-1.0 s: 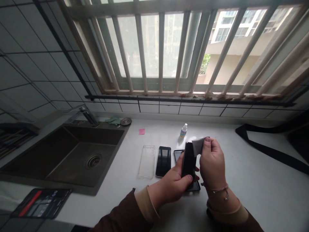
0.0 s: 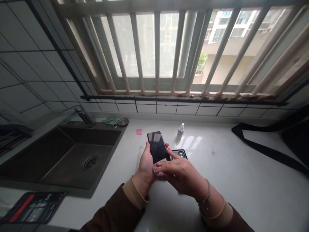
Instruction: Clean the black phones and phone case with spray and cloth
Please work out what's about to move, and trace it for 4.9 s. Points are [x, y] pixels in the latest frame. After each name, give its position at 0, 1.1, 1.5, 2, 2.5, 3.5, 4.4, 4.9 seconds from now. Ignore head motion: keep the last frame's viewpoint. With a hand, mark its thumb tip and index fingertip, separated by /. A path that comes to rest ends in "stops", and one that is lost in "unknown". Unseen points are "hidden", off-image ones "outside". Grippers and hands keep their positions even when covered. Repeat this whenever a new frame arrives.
large black phone with curved screen: [158, 150] [163, 154] [161, 158] [161, 156] [163, 163] [147, 147] [159, 164] [164, 173]
small grey cleaning cloth: [158, 169] [160, 165] [181, 152] [163, 162] [187, 143] [163, 154] [182, 147] [182, 145]
left hand: [149, 141]/[167, 144] [155, 141]/[171, 145] [160, 144]/[168, 152] [158, 144]/[166, 149] [164, 146]/[170, 155] [140, 138]/[151, 133] [155, 142]/[178, 160] [162, 148]/[187, 168]
right hand: [161, 175]/[156, 175] [162, 174]/[157, 174] [188, 143]/[181, 144] [166, 166]/[161, 168] [193, 141]/[186, 140] [170, 161]/[161, 155] [189, 142]/[182, 142] [189, 142]/[180, 144]

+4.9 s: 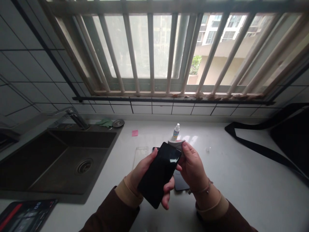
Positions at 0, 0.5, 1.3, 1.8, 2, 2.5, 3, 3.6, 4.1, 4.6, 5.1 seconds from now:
large black phone with curved screen: [159, 175] [155, 159] [158, 177] [153, 162] [152, 153] [144, 155] [141, 152] [153, 155] [188, 150] [198, 157] [197, 159]
black-rimmed translucent phone case: [180, 179] [180, 179] [180, 179] [180, 179] [180, 179] [180, 179] [180, 179] [180, 179] [180, 179] [180, 164] [180, 161]
small grey cleaning cloth: [177, 146] [171, 148] [166, 154] [158, 156] [156, 160] [150, 169] [162, 164] [168, 166] [189, 150] [196, 155] [195, 157]
left hand: [158, 149]/[182, 169] [149, 141]/[168, 149] [160, 149]/[173, 175] [161, 146]/[174, 154] [157, 144]/[166, 153] [148, 142]/[162, 148] [142, 139]/[159, 139] [151, 142]/[167, 144] [172, 161]/[169, 157] [181, 188]/[177, 179] [178, 182]/[176, 175]
right hand: [183, 142]/[175, 144] [178, 145]/[170, 145] [170, 155]/[163, 151] [160, 172]/[153, 174] [156, 181]/[150, 184] [156, 188]/[148, 193] [168, 172]/[163, 175] [166, 154]/[168, 163] [187, 142]/[187, 150] [194, 149]/[194, 156] [193, 150]/[193, 157]

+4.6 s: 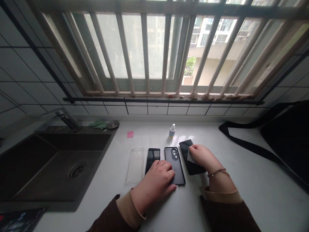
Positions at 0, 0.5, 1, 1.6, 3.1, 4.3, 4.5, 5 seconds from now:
smaller black phone with rounded corners: [153, 159] [153, 159] [153, 159] [153, 159] [153, 159] [150, 166] [149, 167] [151, 169]
small grey cleaning cloth: [191, 155] [191, 157] [187, 154] [168, 144] [155, 139] stops
small clear bottle cap: [202, 150] [202, 150] [202, 150] [202, 150] [189, 137] [177, 139] stops
left hand: [177, 189]/[173, 180] [173, 183]/[172, 176] [173, 183]/[172, 176] [173, 185]/[171, 176] [173, 183]/[173, 175] [142, 153]/[135, 148] [142, 153]/[135, 148] [143, 157]/[132, 143]
right hand: [190, 149]/[189, 156] [188, 151]/[188, 158] [188, 152]/[187, 155] [170, 136]/[168, 141] [191, 138]/[190, 137] [151, 189]/[145, 150] [151, 187]/[144, 151] [151, 188]/[146, 154]

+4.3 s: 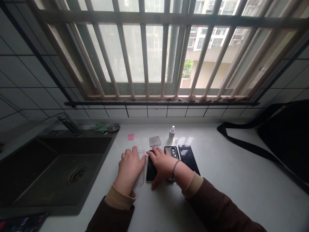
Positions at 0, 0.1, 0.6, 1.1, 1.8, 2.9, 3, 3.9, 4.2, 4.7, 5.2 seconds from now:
smaller black phone with rounded corners: [152, 167] [151, 167] [154, 169] [155, 168] [154, 171] [158, 174] [157, 174] [147, 154] stops
clear phone case: [139, 168] [139, 168] [138, 168] [142, 168] [150, 169] [158, 173] [158, 172] [147, 153] stops
right hand: [153, 190]/[146, 152] [152, 188]/[145, 153] [153, 189]/[148, 155] [156, 191]/[152, 156] [155, 195]/[149, 160] [165, 145]/[165, 160] [166, 145]/[165, 160] [162, 150]/[160, 172] [162, 150]/[163, 174] [147, 173]/[149, 184] [146, 171]/[153, 185]

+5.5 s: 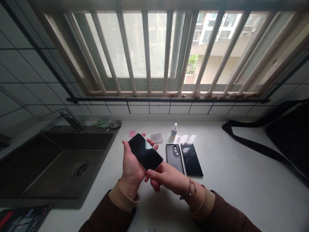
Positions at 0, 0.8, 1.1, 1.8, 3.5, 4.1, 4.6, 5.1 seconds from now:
large black phone with curved screen: [192, 159] [192, 159] [192, 159] [192, 159] [192, 159] [188, 159] [177, 160] [162, 165]
smaller black phone with rounded corners: [145, 153] [147, 158] [145, 159] [144, 162] [145, 176] stops
clear phone case: [145, 153] [147, 158] [145, 159] [144, 162] hidden hidden hidden [140, 158]
black-rimmed translucent phone case: [175, 159] [175, 159] [175, 159] [175, 159] [152, 149] [149, 155] [154, 158] [159, 162]
left hand: [125, 140]/[143, 135] [154, 150]/[141, 140] [151, 152]/[138, 141] [148, 154]/[134, 144] [143, 141]/[156, 141] [136, 139]/[152, 141] [144, 141]/[158, 145] [153, 146]/[165, 149]
right hand: [149, 167]/[151, 183] [151, 165]/[154, 169] [155, 162]/[157, 166] [161, 158]/[165, 162] [155, 163]/[156, 153] [183, 154]/[187, 147] [173, 154]/[178, 147] [159, 160]/[158, 146]

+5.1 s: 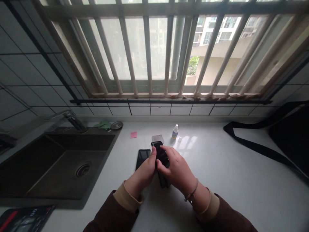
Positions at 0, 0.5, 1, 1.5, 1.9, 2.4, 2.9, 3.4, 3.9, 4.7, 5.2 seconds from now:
large black phone with curved screen: [163, 166] [160, 164] [151, 156] [148, 153] [148, 151] [147, 150] [148, 152] [146, 148] [147, 148] [159, 174] [156, 167]
black-rimmed translucent phone case: [160, 163] [155, 160] [149, 154] [148, 153] [148, 151] [147, 151] [147, 152] [146, 148] [147, 149] [159, 175] [156, 168]
left hand: [154, 147]/[166, 150] [155, 146]/[163, 148] [141, 142]/[153, 138] [140, 140]/[151, 138] [140, 140]/[150, 137] [140, 140]/[150, 137] [140, 140]/[151, 138] [137, 140]/[148, 136] [136, 139]/[146, 135] [162, 152]/[164, 153] [153, 143]/[157, 147]
right hand: [160, 161]/[159, 148] [162, 155]/[160, 146] [163, 157]/[162, 167] [158, 162]/[162, 173] [162, 155]/[162, 168] [162, 154]/[163, 166] [158, 159]/[162, 173] [152, 165]/[157, 175] [151, 168]/[153, 179] [168, 150]/[169, 164] [160, 154]/[162, 166]

